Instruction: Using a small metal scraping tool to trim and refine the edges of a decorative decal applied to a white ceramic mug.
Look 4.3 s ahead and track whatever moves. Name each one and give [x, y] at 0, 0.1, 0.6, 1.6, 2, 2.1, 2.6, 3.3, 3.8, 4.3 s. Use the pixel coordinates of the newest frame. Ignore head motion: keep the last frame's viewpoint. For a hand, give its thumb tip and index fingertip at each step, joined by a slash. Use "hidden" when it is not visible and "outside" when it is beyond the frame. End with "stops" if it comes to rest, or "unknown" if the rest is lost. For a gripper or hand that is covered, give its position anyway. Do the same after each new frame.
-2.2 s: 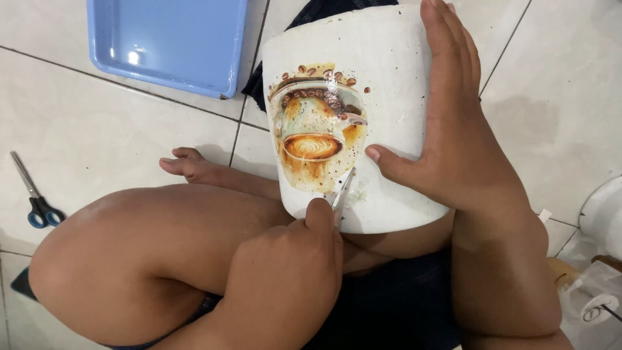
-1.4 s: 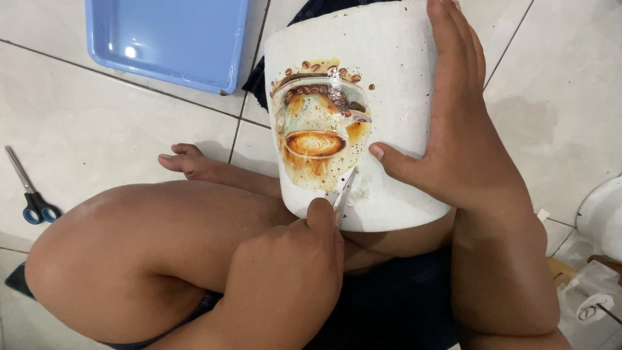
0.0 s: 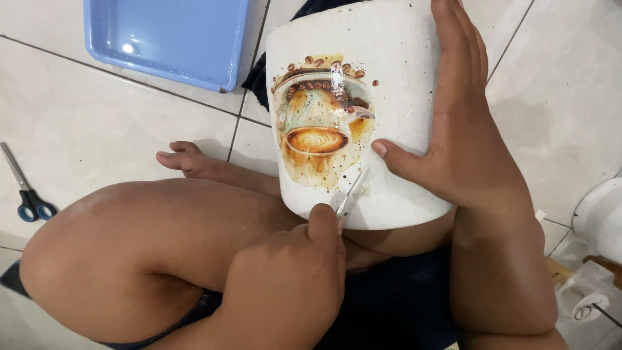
small metal scraping tool: [348, 196] [340, 190] [351, 191] [359, 194] [360, 194] [350, 188] [352, 165] [351, 163] [350, 165] [348, 171]
left hand: [330, 232]/[318, 237] [330, 228]/[312, 231] [335, 225]/[324, 232] [344, 225]/[329, 235] [338, 230]/[330, 232] [334, 221]/[320, 228] [348, 200]/[330, 200] [345, 200]/[330, 203] [342, 200]/[328, 208] [333, 211]/[325, 215]
right hand: [372, 141]/[438, 5] [372, 141]/[437, 6] [370, 142]/[437, 6] [372, 134]/[436, 5] [380, 123]/[437, 2] [379, 123]/[437, 1] [371, 130]/[431, 3] stops

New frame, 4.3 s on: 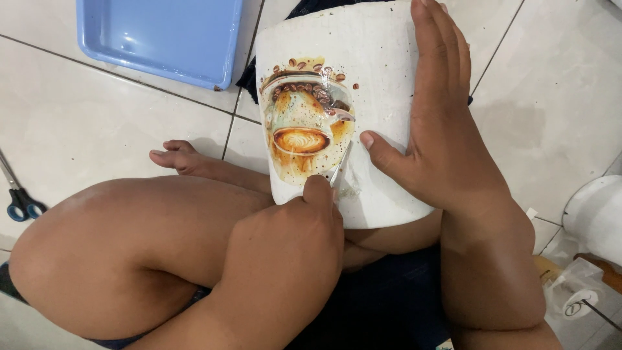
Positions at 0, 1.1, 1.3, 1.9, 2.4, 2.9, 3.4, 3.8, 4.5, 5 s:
white ceramic mug with coffee decal: [343, 114] [342, 112] [342, 108] [347, 105] [351, 120] [346, 126] [346, 119] [344, 114] stops
small metal scraping tool: [339, 168] [332, 179] [333, 177] [337, 152] [325, 154] [321, 152] [325, 136] [338, 151] stops
left hand: [325, 208]/[316, 211] [315, 217]/[307, 221] [310, 214]/[305, 220] [329, 189]/[311, 192] [324, 189]/[306, 193] [321, 186]/[300, 193] [323, 177]/[305, 176] [329, 190]/[314, 187] [329, 193]/[315, 188] [324, 195]/[313, 192]
right hand: [362, 129]/[417, 8] [358, 129]/[419, 7] [359, 123]/[421, 5] [366, 112]/outside [388, 104]/[416, 22] [396, 87]/[413, 16] [379, 89]/[421, 10] [363, 101]/[419, 10] stops

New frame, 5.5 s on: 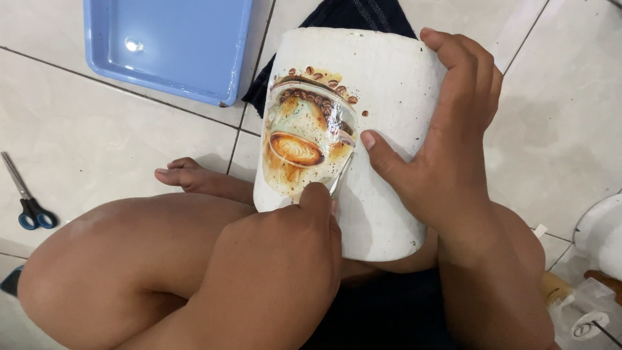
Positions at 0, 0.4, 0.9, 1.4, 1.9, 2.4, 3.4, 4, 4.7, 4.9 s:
small metal scraping tool: [338, 178] [336, 181] [333, 184] [330, 186] [330, 198] [347, 194] [316, 209] [339, 188] [339, 185] [344, 180]
left hand: [327, 220]/[311, 224] [321, 228]/[308, 228] [312, 235]/[301, 229] [305, 236]/[296, 226] [308, 245]/[296, 236] [327, 238]/[314, 232] [289, 234]/[259, 246] [322, 215]/[301, 224] [318, 212]/[299, 219] [320, 212]/[309, 215]
right hand: [363, 130]/[428, 39] [363, 128]/[429, 37] [362, 128]/[430, 39] [362, 129]/[428, 39] [366, 129]/[429, 40] [366, 129]/[428, 41] [352, 153]/[435, 31] [357, 153]/[437, 31] [359, 147]/[434, 32] [364, 147]/[432, 34]

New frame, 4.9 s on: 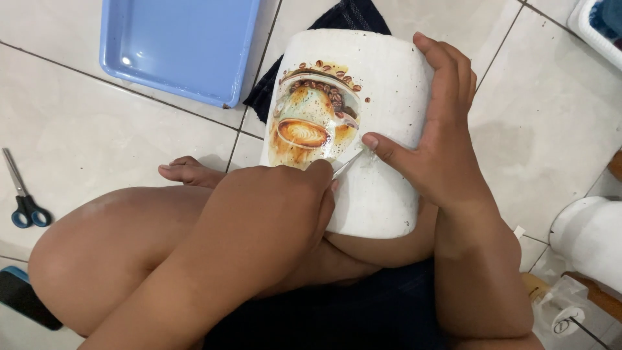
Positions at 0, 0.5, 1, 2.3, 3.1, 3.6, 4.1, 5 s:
small metal scraping tool: [343, 167] [335, 167] [331, 141] [334, 143] stops
left hand: [321, 196]/[310, 201] [316, 196]/[302, 199] [288, 171]/[305, 158] [288, 173]/[303, 156] [284, 179]/[300, 159] [286, 180]/[298, 165] [288, 178]/[299, 166] [286, 179]/[300, 157]

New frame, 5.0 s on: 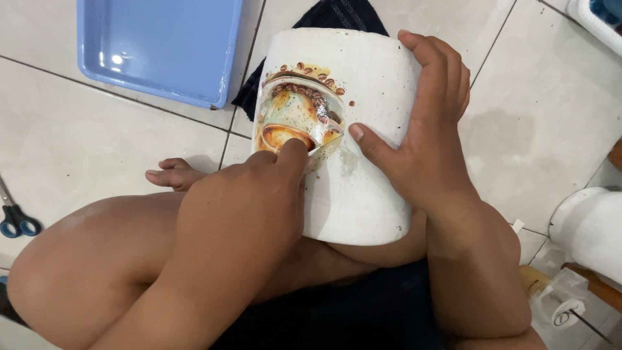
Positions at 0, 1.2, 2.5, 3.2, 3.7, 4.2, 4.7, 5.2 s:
white ceramic mug with coffee decal: [335, 135] [361, 141] [337, 115] [338, 111] stops
small metal scraping tool: [320, 148] hidden [330, 170] [338, 164] [340, 162] [336, 163] [334, 164] [332, 167]
right hand: [350, 124]/[405, 39] [489, 71]/[466, 113] [369, 154]/[412, 46] [375, 156]/[411, 46] stops

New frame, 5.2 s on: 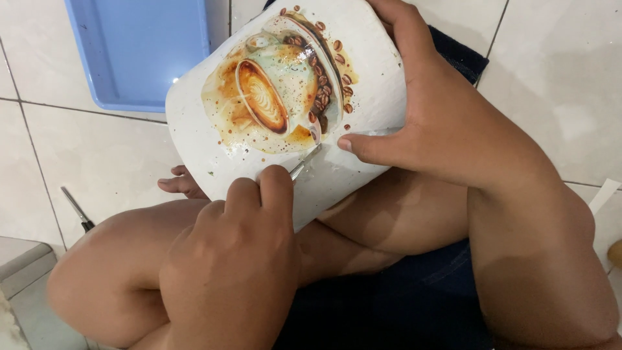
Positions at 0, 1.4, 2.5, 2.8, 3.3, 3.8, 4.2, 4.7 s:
small metal scraping tool: [303, 163] [302, 169] [289, 176] [306, 156] [325, 148] [317, 142] [318, 144] [315, 147]
left hand: [245, 211]/[261, 209] [253, 215]/[265, 218] [259, 199]/[254, 226] [288, 183]/[273, 204] [284, 175]/[289, 199] [271, 184]/[285, 195] [268, 184]/[284, 195] [269, 191]/[279, 196]
right hand: [343, 144]/outside [344, 143]/[360, 1] [347, 142]/outside [346, 133]/outside [359, 136]/outside [350, 132]/outside [353, 133]/outside [359, 130]/outside

